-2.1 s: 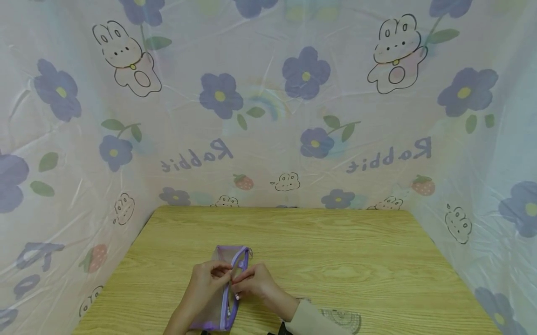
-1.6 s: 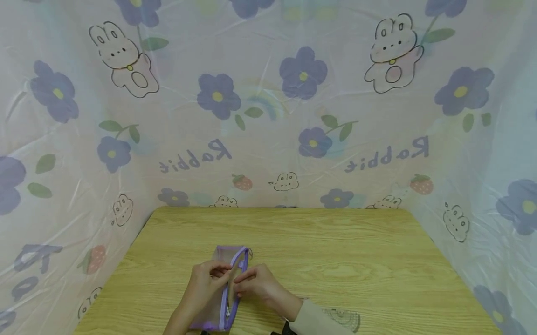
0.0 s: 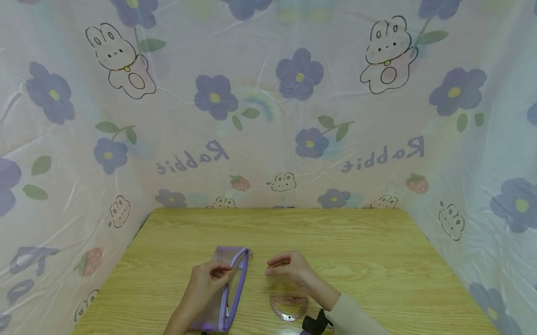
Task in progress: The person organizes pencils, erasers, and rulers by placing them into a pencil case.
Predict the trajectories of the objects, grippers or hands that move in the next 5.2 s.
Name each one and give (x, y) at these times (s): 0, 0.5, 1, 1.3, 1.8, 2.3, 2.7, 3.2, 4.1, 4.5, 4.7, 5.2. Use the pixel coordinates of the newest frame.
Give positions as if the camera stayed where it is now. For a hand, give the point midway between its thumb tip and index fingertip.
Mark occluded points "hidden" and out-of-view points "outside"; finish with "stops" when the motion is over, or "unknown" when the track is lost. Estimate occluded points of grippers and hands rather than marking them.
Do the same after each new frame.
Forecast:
right hand: (269, 269) (279, 272) (291, 275) (301, 277) (318, 285) (330, 292) (337, 298) (342, 306) (345, 318) stops

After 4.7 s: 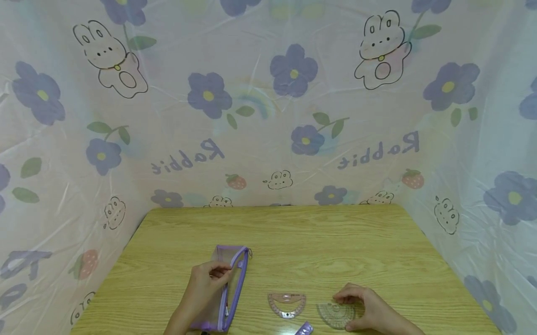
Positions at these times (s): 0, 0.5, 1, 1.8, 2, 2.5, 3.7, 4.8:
clear gray protractor: (336, 315) (336, 314) (339, 313) (340, 312) (340, 311) (340, 306) (326, 292) (300, 280)
right hand: (342, 315) (341, 314) (345, 313) (350, 312) (351, 309) (352, 303) (340, 292) (312, 279)

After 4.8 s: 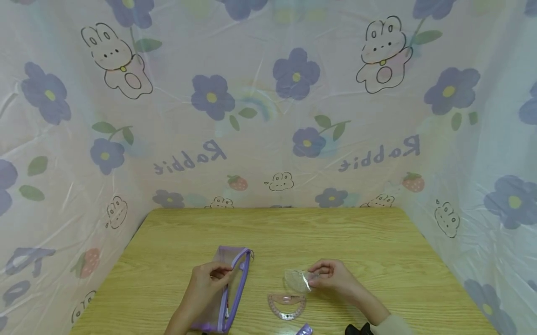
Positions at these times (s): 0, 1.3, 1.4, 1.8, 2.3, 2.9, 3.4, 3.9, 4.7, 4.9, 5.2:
clear gray protractor: (300, 281) (269, 275) (267, 275) (258, 273) (249, 269) (243, 269) (240, 268) (237, 268) stops
right hand: (312, 280) (281, 271) (278, 271) (270, 269) (261, 267) (256, 266) (251, 266) (247, 267) (245, 272) stops

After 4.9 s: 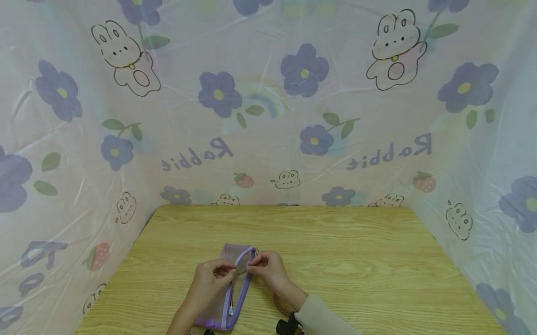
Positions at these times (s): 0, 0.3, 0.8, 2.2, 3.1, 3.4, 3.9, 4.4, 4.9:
right hand: (250, 269) (250, 268) (255, 263) (282, 263) (296, 274) (299, 282) (300, 296) (299, 304) (298, 307)

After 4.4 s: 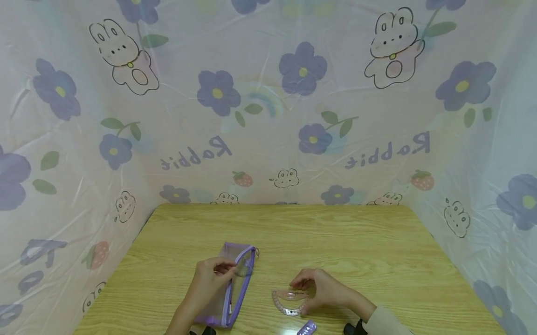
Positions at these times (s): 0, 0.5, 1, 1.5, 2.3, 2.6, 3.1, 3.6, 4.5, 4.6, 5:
clear pink protractor: (290, 301) (291, 302) (290, 301) (291, 301) (290, 297) (289, 296) (288, 294) (287, 286) (276, 276) (274, 276) (270, 276)
right hand: (297, 301) (297, 305) (297, 305) (296, 304) (298, 299) (300, 296) (301, 292) (300, 282) (288, 272) (286, 272) (282, 271)

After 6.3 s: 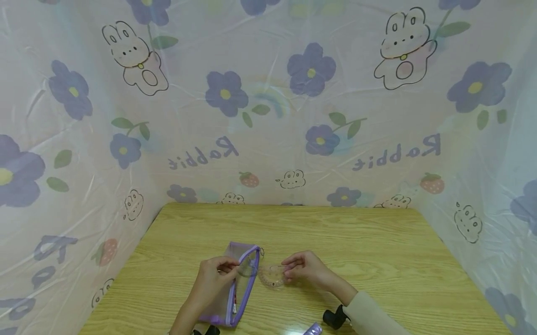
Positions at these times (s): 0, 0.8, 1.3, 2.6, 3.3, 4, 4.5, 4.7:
clear pink protractor: (274, 276) (272, 274) (265, 271) (252, 266) (249, 266) stops
right hand: (286, 272) (284, 270) (279, 266) (264, 262) (260, 264) (255, 270) (256, 271) (259, 267)

